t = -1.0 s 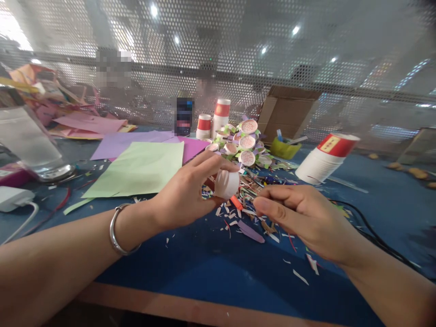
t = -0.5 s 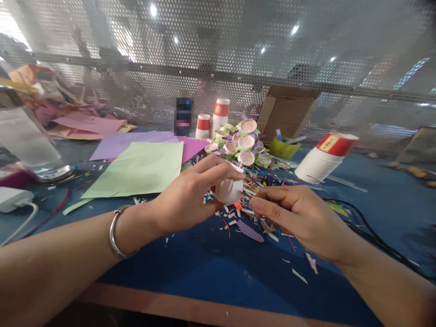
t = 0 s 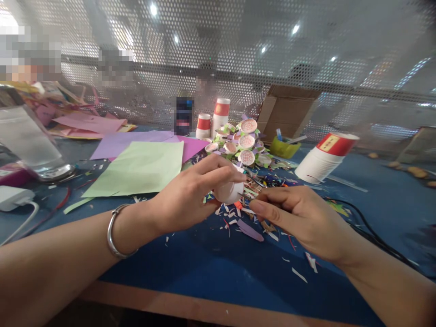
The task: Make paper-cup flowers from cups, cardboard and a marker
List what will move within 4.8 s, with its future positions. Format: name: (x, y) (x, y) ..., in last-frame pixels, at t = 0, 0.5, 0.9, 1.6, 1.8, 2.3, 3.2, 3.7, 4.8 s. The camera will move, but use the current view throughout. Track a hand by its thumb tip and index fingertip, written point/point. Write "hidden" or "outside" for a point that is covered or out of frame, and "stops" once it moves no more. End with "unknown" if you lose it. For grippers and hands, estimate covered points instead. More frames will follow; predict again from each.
white paper cup base: (229, 191) (226, 195) (228, 195) (233, 212) (232, 215) (231, 220) (232, 222) (228, 216) (228, 211)
dark red thread snips: (255, 194) (254, 193) (263, 195) (259, 199) (259, 201) (260, 197) (260, 197) (259, 201) (261, 211)
left hand: (214, 195)/(246, 182) (230, 218)/(239, 188) (237, 201)/(237, 201) (252, 220)/(243, 228) (247, 219)/(239, 232) (244, 224)/(234, 236) (239, 228)/(234, 231) (236, 221)/(232, 230) (236, 215)/(241, 220)
right hand: (248, 203)/(271, 226) (246, 204)/(261, 222) (242, 202)/(256, 210) (238, 205)/(240, 208) (238, 206)/(243, 210) (236, 214)/(244, 216) (240, 208)/(246, 215) (239, 210)/(245, 215) (247, 213)/(241, 208)

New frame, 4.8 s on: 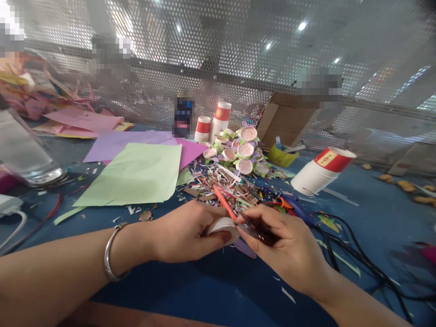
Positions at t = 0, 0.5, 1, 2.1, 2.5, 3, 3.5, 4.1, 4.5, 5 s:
white paper cup base: (223, 230) (225, 233) (226, 226) (223, 222) (224, 229) (224, 236) (228, 238) (223, 218) (224, 220) (228, 230)
dark red thread snips: (256, 233) (256, 232) (264, 218) (257, 210) (255, 216) (254, 225) (258, 221) (252, 216) (252, 219) (255, 223)
left hand: (231, 237)/(235, 239) (230, 239)/(233, 248) (238, 231)/(233, 229) (246, 216)/(237, 223) (241, 220)/(231, 228) (236, 226)/(231, 237) (254, 231)/(240, 240) (234, 218)/(227, 223) (235, 220)/(231, 225) (244, 233)/(240, 238)
right hand: (242, 233)/(237, 229) (242, 235)/(237, 230) (242, 218)/(243, 219) (244, 211)/(238, 213) (240, 219)/(242, 225) (236, 229)/(239, 236) (240, 230)/(248, 236) (238, 220)/(240, 230) (239, 223)/(248, 237) (242, 228)/(247, 242)

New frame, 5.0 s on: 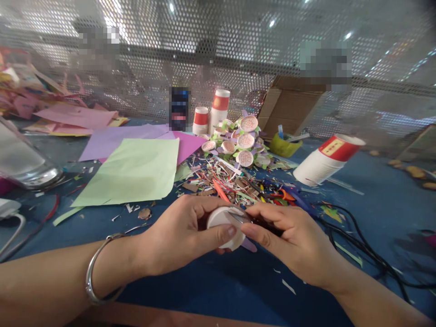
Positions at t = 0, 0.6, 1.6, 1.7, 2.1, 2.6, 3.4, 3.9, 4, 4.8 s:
white paper cup base: (226, 228) (224, 231) (224, 233) (224, 238) (226, 247) (225, 230) (217, 211) (217, 210) stops
dark red thread snips: (254, 220) (256, 222) (255, 208) (254, 210) (252, 222) (277, 213) (264, 198) (253, 202) (251, 203) (257, 215)
left hand: (242, 232)/(239, 236) (240, 235)/(239, 237) (242, 233)/(240, 241) (246, 238)/(241, 248) (250, 241)/(240, 260) (240, 217)/(240, 239) (233, 222)/(230, 211) (234, 220)/(228, 207) (235, 219)/(229, 205) (221, 209)/(222, 207)
right hand: (240, 225)/(246, 239) (241, 226)/(248, 240) (245, 216)/(251, 229) (244, 218)/(248, 229) (233, 235)/(240, 236) (254, 224)/(261, 229) (247, 200)/(253, 205) (239, 213)/(244, 210) (239, 214)/(241, 210) (238, 217)/(241, 224)

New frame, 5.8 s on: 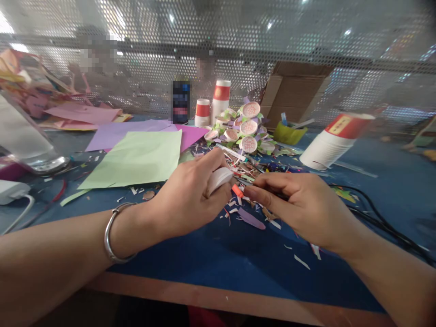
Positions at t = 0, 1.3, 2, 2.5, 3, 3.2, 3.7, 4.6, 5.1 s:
white paper cup base: (219, 180) (230, 196) (226, 187) (227, 189) (230, 192) (230, 193) (229, 193) (215, 174) (213, 173)
dark red thread snips: (263, 188) (262, 179) (263, 186) (260, 187) (262, 188) (262, 189) (260, 188) (261, 188) (246, 215)
left hand: (227, 183)/(223, 183) (254, 205)/(240, 206) (247, 193)/(241, 189) (251, 199)/(238, 201) (253, 204)/(234, 207) (251, 202)/(236, 208) (250, 201)/(242, 205) (233, 171)/(231, 173) (213, 163)/(223, 166)
right hand: (243, 188)/(256, 208) (242, 187)/(249, 194) (242, 191)/(250, 202) (244, 193)/(250, 205) (246, 194)/(255, 207) (246, 194)/(256, 209) (245, 193)/(260, 211) (238, 193)/(251, 202) (229, 225)/(232, 217)

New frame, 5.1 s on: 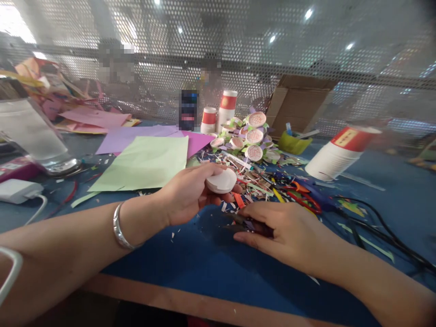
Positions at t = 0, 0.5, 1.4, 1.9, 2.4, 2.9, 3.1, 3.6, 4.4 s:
white paper cup base: (221, 181) (223, 183) (229, 185) (245, 187) (254, 189) (233, 222) stops
white paper cup base: hidden hidden hidden (235, 186) (238, 186) (224, 171) (226, 175) (225, 179) (218, 179)
dark red thread snips: (255, 225) (251, 236) (256, 256) stops
left hand: (222, 171)/(232, 174) (225, 178)/(232, 179) (235, 183)/(240, 180) (252, 207)/(260, 171) (257, 211)/(263, 169) (227, 176)/(233, 156) (227, 172)/(234, 163) (233, 174)/(234, 169) (228, 169)/(222, 165)
right hand: (237, 234)/(239, 226) (235, 248)/(235, 234) (249, 212)/(245, 207) (253, 199)/(254, 207) (264, 191)/(267, 206) (240, 216)/(256, 234) (285, 325)/(274, 296) (235, 308)/(252, 317) (246, 220)/(255, 234)

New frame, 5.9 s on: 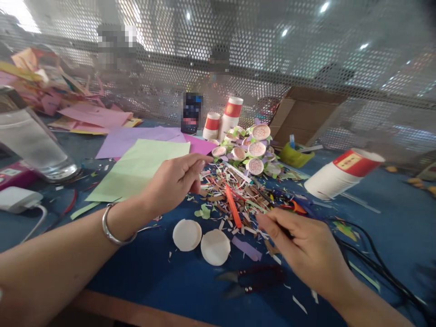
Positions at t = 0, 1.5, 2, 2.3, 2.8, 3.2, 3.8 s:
brown cardboard strip: hidden hidden hidden (204, 161) (235, 155) (256, 179) (249, 188)
left hand: (205, 162)/(211, 168) (182, 177)/(187, 174) (186, 169)/(188, 174) (191, 166)/(193, 169) (203, 168)/(210, 169) (220, 194)/(229, 199) (226, 199)/(225, 164)
right hand: (260, 219)/(272, 243) (288, 193)/(287, 198) (288, 194)/(288, 201) (288, 194)/(289, 202) (279, 195)/(277, 207) (286, 187)/(279, 202) (278, 193)/(279, 207)

